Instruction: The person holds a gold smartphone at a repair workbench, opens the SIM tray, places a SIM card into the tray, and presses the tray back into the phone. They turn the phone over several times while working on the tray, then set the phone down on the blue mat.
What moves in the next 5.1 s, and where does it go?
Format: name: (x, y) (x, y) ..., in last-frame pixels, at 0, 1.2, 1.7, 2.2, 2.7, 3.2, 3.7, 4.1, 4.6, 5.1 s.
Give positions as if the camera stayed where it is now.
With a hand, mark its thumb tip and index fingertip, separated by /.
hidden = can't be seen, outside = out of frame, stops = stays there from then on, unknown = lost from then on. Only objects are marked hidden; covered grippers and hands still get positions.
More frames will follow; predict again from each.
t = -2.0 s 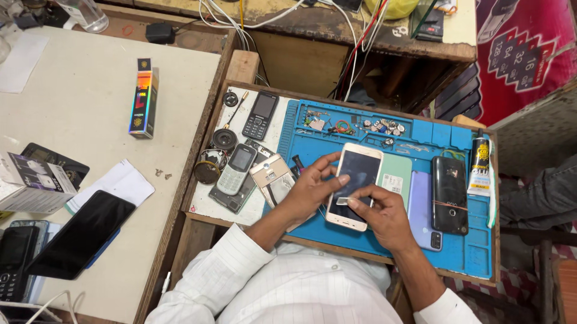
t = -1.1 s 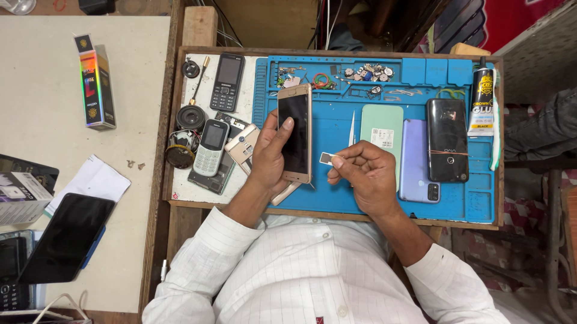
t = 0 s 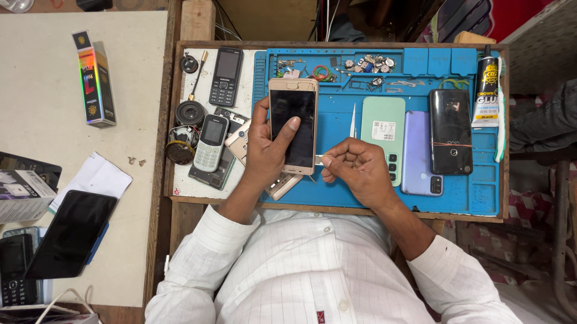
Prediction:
gold smartphone: (293, 126) (277, 119) (305, 139) (298, 139) (287, 129) (290, 131) (291, 132) (296, 135) (309, 140) (309, 138)
SIM tray: (320, 160) (339, 130) (326, 147) (322, 149) (303, 130) (305, 131) (308, 132) (313, 136) (325, 143) (325, 138)
small red and white SIM card: hidden (322, 178) (322, 178) (322, 178) (322, 180) (323, 181) (327, 183) (333, 166) (341, 142) (339, 141)
left hand: (296, 120)/(286, 99) (283, 114)/(276, 84) (318, 153)/(316, 147) (309, 144)/(308, 149) (295, 132)/(296, 135) (298, 134)/(300, 135) (301, 135)/(302, 136) (305, 139)/(307, 140) (317, 145)/(318, 146) (319, 142)/(320, 141)
right hand: (327, 159)/(328, 160) (346, 148)/(349, 132) (338, 152)/(339, 137) (331, 156)/(330, 153) (321, 188)/(321, 178) (326, 186)/(325, 179) (327, 186)/(332, 181) (340, 166)/(346, 163) (350, 144)/(348, 131) (350, 140)/(346, 133)

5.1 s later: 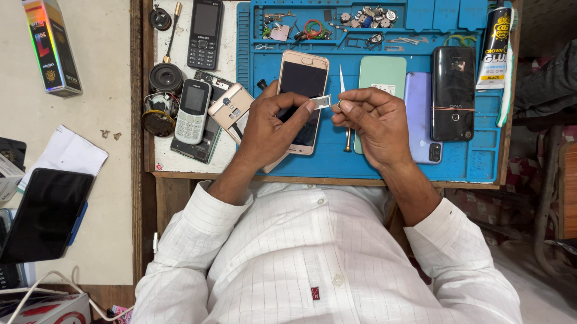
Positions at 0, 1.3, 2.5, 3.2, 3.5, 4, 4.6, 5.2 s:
SIM tray: (320, 103) (331, 113) (337, 116) (328, 125) (323, 120) (326, 121) (328, 125) (325, 130)
small red and white SIM card: (335, 105) (332, 112) (335, 116) (328, 125) (323, 120) (326, 121) (327, 125) (325, 130)
left hand: (313, 107)/(314, 106) (319, 115)/(321, 113) (290, 143)/(295, 54) (296, 103)/(304, 64) (294, 105)/(309, 67) (297, 106)/(311, 70) (301, 112)/(312, 73) (301, 116)/(315, 85)
right hand: (347, 105)/(343, 96) (340, 112)/(337, 103) (345, 118)/(345, 108) (339, 125)/(343, 125) (337, 126)/(335, 122) (341, 126)/(338, 124) (340, 132)/(339, 128) (334, 139)/(335, 133)

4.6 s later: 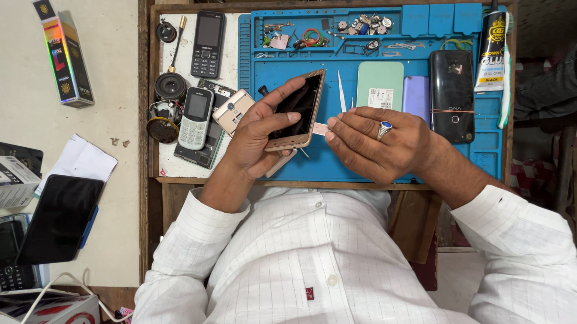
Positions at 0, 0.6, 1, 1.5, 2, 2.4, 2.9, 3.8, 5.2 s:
gold smartphone: (296, 111) (296, 116) (302, 114) (304, 91) (309, 102) (310, 103) (315, 108) (309, 77) (306, 107)
SIM tray: (321, 130) (318, 134) (339, 107) (335, 82) (340, 88) (341, 87) hidden hidden hidden
left hand: (296, 117)/(308, 80) (297, 121)/(311, 91) (308, 137)/(325, 99) (318, 101)/(321, 81) (325, 107)/(318, 99) (327, 108)/(321, 100) (328, 92)/(327, 84) (311, 91)/(276, 22) (282, 70)/(304, 80)
right hand: (333, 136)/(332, 132) (328, 143)/(328, 137) (350, 111)/(351, 103) (347, 86)/(348, 75) (347, 91)/(349, 81) (346, 91)/(351, 78) (338, 94)/(337, 76) (332, 105)/(330, 85) (309, 126)/(305, 119)

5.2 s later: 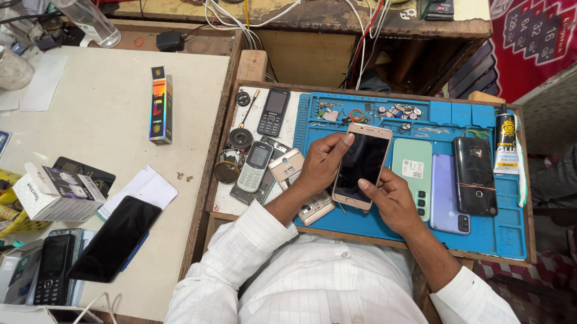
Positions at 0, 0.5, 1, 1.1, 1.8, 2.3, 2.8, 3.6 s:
gold smartphone: (362, 166) (375, 152) (369, 144) stops
left hand: (353, 135)/(364, 145) (361, 145)/(368, 147) (351, 139)/(361, 138) (350, 140)/(360, 140) (348, 143)/(354, 144) (348, 142)/(353, 146) (349, 143)/(355, 146) (343, 125)/(334, 142)
right hand: (361, 181)/(356, 176) (377, 170)/(371, 164) (375, 173)/(367, 167) (374, 173)/(367, 168) (376, 175)/(368, 169) (379, 172)/(370, 165) (379, 172)/(371, 162) (382, 172)/(373, 161)

